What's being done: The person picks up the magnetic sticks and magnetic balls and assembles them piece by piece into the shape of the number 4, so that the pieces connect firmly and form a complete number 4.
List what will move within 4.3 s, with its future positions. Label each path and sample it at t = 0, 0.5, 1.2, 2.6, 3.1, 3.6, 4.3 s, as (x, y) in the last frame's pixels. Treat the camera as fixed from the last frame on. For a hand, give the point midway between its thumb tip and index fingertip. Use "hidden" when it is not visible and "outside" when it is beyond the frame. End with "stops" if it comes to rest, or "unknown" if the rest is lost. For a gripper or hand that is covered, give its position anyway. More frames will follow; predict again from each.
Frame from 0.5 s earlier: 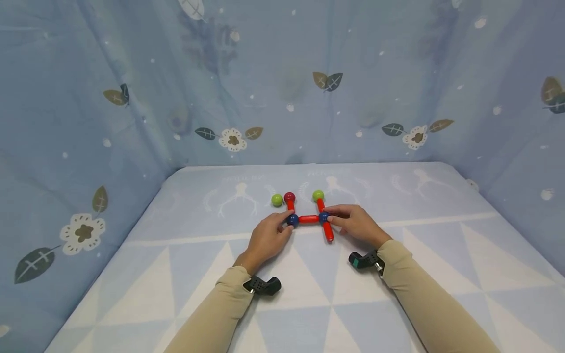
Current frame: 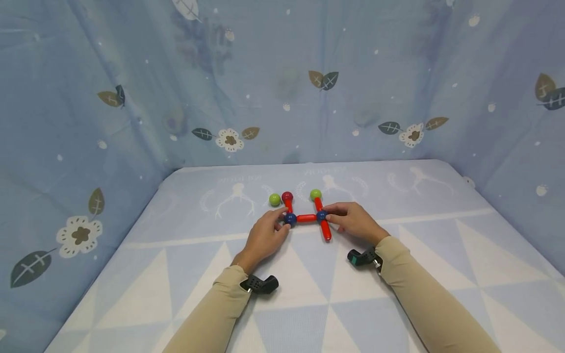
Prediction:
green magnetic ball: (275, 200) (275, 200) (275, 200) (273, 201) (277, 208) (285, 209) (298, 224)
left hand: (286, 217) (283, 216) (266, 194) (271, 199) (277, 205) (286, 208) (299, 224)

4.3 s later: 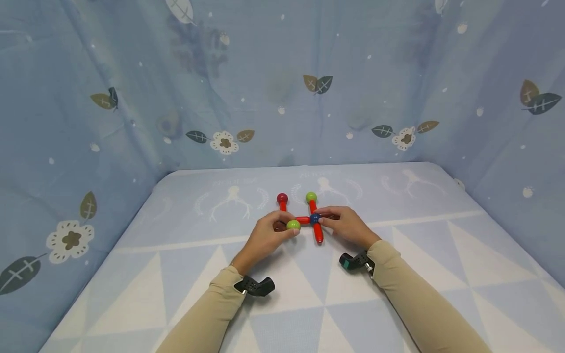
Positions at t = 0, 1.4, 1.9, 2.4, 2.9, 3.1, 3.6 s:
green magnetic ball: (293, 227) (318, 248) stops
left hand: (295, 226) (319, 251) (319, 251) stops

